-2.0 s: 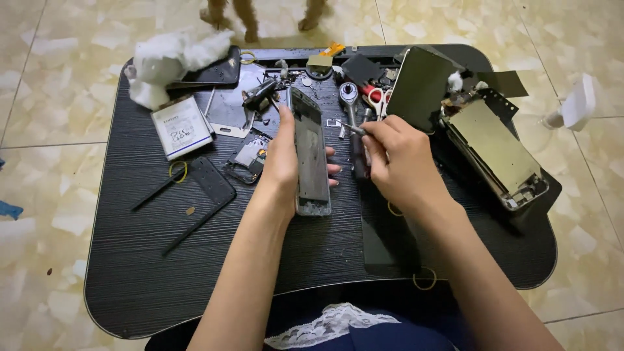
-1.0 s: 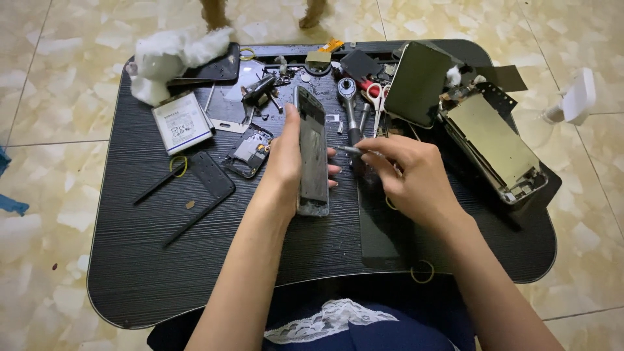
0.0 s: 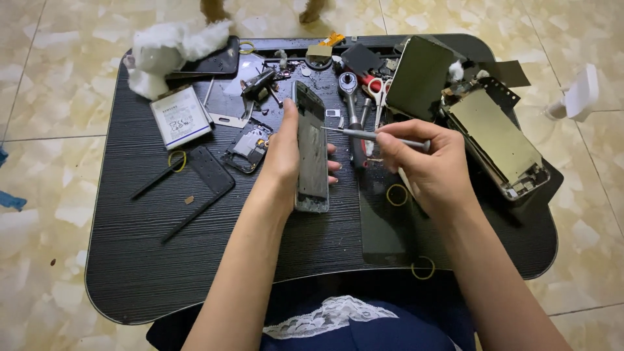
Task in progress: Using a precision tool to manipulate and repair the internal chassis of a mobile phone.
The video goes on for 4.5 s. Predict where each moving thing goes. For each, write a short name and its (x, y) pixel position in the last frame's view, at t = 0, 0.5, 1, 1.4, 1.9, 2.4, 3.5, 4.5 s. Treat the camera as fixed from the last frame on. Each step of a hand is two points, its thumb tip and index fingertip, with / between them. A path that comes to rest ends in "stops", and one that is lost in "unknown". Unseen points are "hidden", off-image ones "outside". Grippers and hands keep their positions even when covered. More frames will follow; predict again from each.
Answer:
gray phone chassis: (311, 147) (305, 148) (303, 150) (308, 155) (311, 170) stops
silver precision screwdriver: (380, 137) (391, 134) (381, 132) (387, 121) (380, 122) (379, 122) (349, 118) (344, 117)
left hand: (285, 101)/(318, 129) (272, 102)/(318, 125) (266, 105)/(317, 125) (280, 99)/(299, 133) (291, 124)/(286, 163) (333, 142)/(320, 117) (236, 78)/(233, 87) (233, 70)/(228, 78)
right hand: (375, 138)/(379, 130) (397, 120)/(392, 125) (387, 118)/(378, 124) (401, 106)/(388, 112) (402, 106)/(390, 113) (402, 106)/(388, 113) (359, 102)/(352, 109) (345, 108)/(342, 109)

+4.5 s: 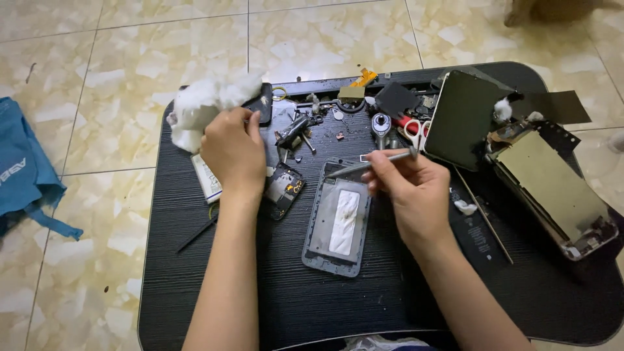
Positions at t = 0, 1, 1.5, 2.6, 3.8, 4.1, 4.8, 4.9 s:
gray phone chassis: (337, 219) (340, 212) (341, 219) (312, 249) (318, 246) (321, 248) stops
silver precision screwdriver: (371, 163) (408, 205) (421, 221) (419, 250) (408, 270) (414, 282) (374, 306) (374, 307)
left hand: (257, 114)/(253, 121) (353, 222)/(305, 195) (346, 222)/(308, 202) (264, 218)/(320, 198) (278, 223)/(333, 198) stops
right hand: (372, 154)/(369, 154) (417, 205)/(421, 202) (428, 223)/(433, 220) (425, 250)/(433, 250) (408, 271)/(414, 262) (408, 275)/(415, 274) (371, 305)/(374, 297) (370, 305)/(374, 298)

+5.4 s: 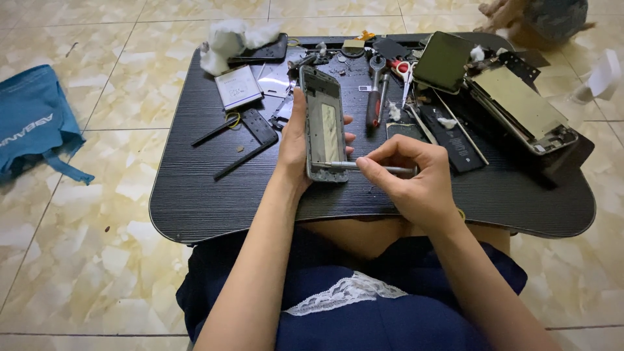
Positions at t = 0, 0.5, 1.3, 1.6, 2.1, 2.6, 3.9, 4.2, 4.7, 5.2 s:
gray phone chassis: (324, 124) (324, 124) (337, 120) (336, 118) stops
silver precision screwdriver: (365, 166) (365, 166) (375, 158) (374, 161) (369, 152) (369, 150) (370, 151) (369, 150) (370, 145) (371, 154)
left hand: (293, 86)/(334, 102) (296, 86)/(334, 102) (349, 79)/(337, 109) (350, 82)/(334, 108) (344, 77)/(329, 107) stops
right hand: (364, 164)/(366, 159) (364, 165)/(366, 159) (380, 153)/(374, 159) (371, 145)/(371, 177) (366, 140)/(370, 168) (366, 141)/(372, 170) (364, 151)/(372, 173) (365, 150)/(367, 166) (364, 150)/(365, 151) (365, 139)/(375, 179)

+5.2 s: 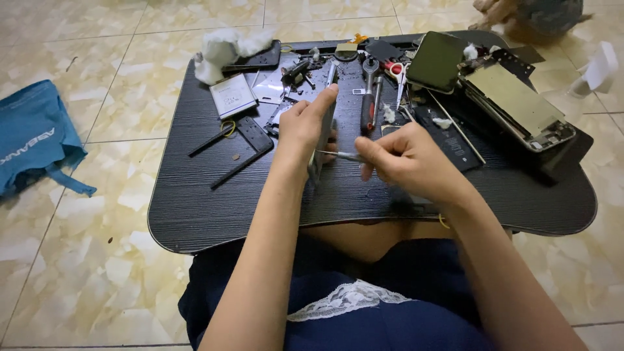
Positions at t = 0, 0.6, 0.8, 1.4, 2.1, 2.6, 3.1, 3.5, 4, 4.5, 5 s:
right hand: (357, 145)/(370, 184) (354, 162)/(363, 169) (351, 160)/(357, 162) (353, 157)/(356, 165) (359, 155)/(363, 173) (355, 149)/(366, 169) (355, 161)/(358, 161) (356, 158)/(356, 160) (359, 158)/(360, 171) (358, 152)/(361, 167) (355, 153)/(365, 175)

